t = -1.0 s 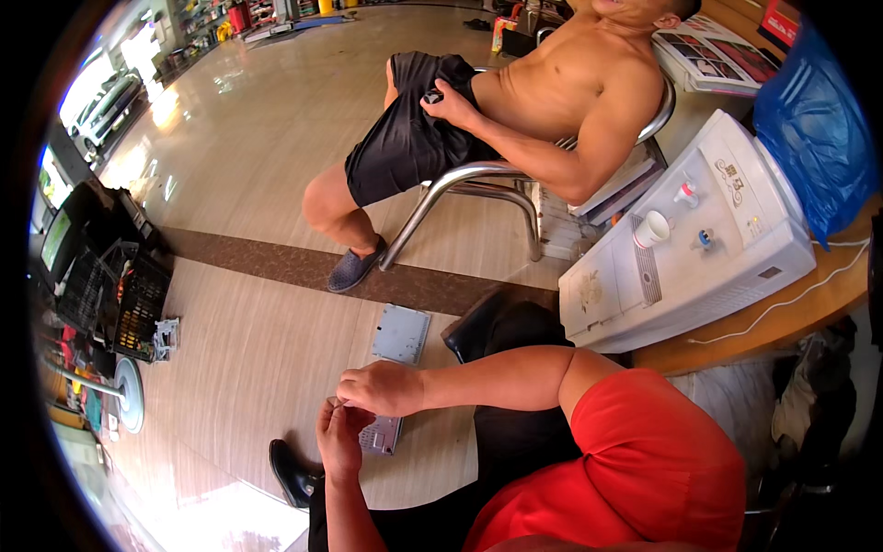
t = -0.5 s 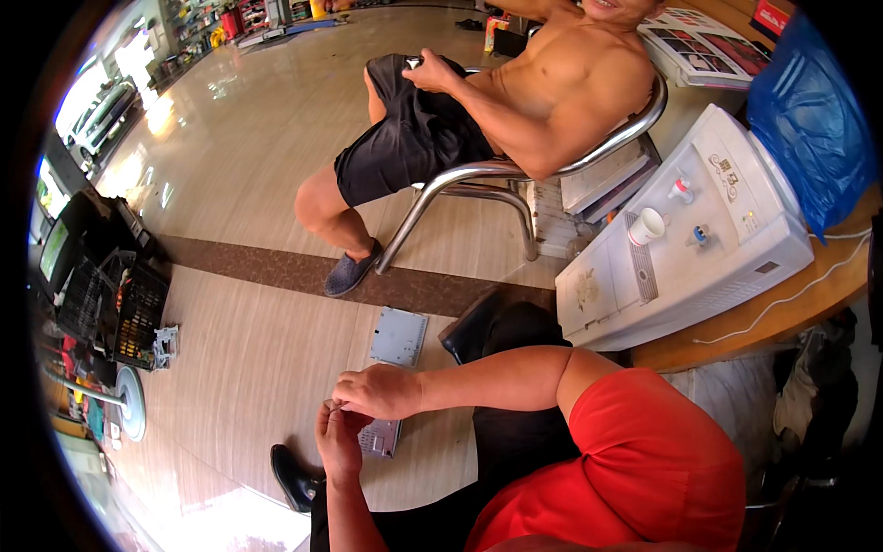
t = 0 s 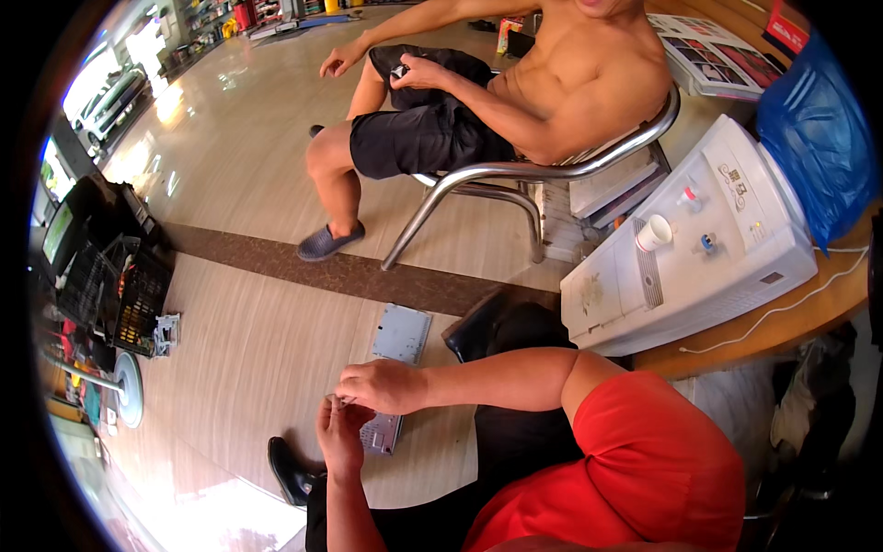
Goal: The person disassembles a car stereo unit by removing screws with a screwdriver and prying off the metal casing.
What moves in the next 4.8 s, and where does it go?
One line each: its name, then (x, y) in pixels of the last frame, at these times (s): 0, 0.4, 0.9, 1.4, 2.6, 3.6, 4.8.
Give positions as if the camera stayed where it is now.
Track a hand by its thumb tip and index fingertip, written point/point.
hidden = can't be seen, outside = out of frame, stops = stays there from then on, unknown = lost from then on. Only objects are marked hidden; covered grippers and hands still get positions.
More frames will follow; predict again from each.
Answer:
left hand: (335, 397)/(350, 400) (344, 396)/(359, 396) (334, 384)/(351, 389) (221, 397)/(236, 383) (229, 412)/(244, 404) (247, 409)/(259, 408) (359, 431)/(344, 420)
right hand: (353, 403)/(346, 397) (360, 399)/(358, 393) (364, 386)/(363, 383) (397, 428)/(400, 426) (391, 441)/(390, 434) (411, 426)/(408, 424) (405, 411)/(403, 410)

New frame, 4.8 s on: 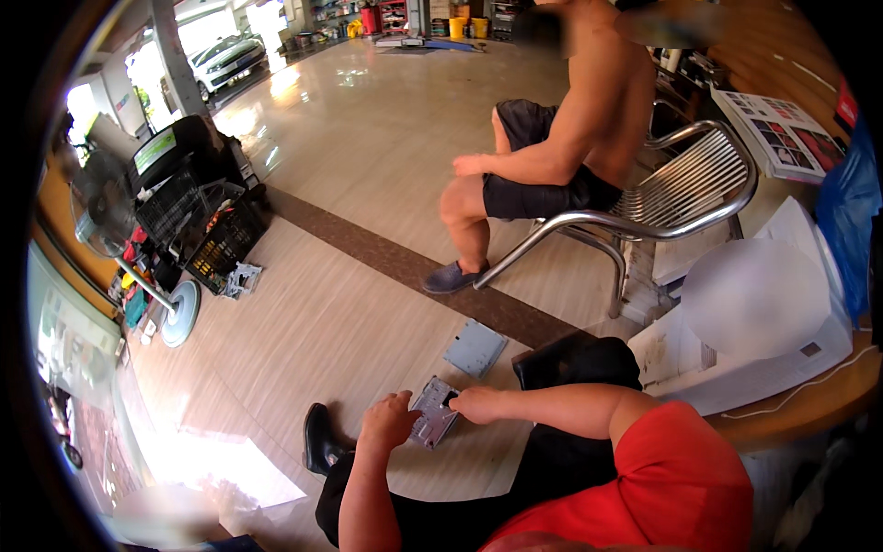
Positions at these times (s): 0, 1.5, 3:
left hand: (419, 412)/(408, 399) (418, 401)/(407, 383) (394, 398)/(382, 380)
right hand: (464, 410)/(462, 410) (444, 409)/(444, 402) (445, 424)/(441, 420)

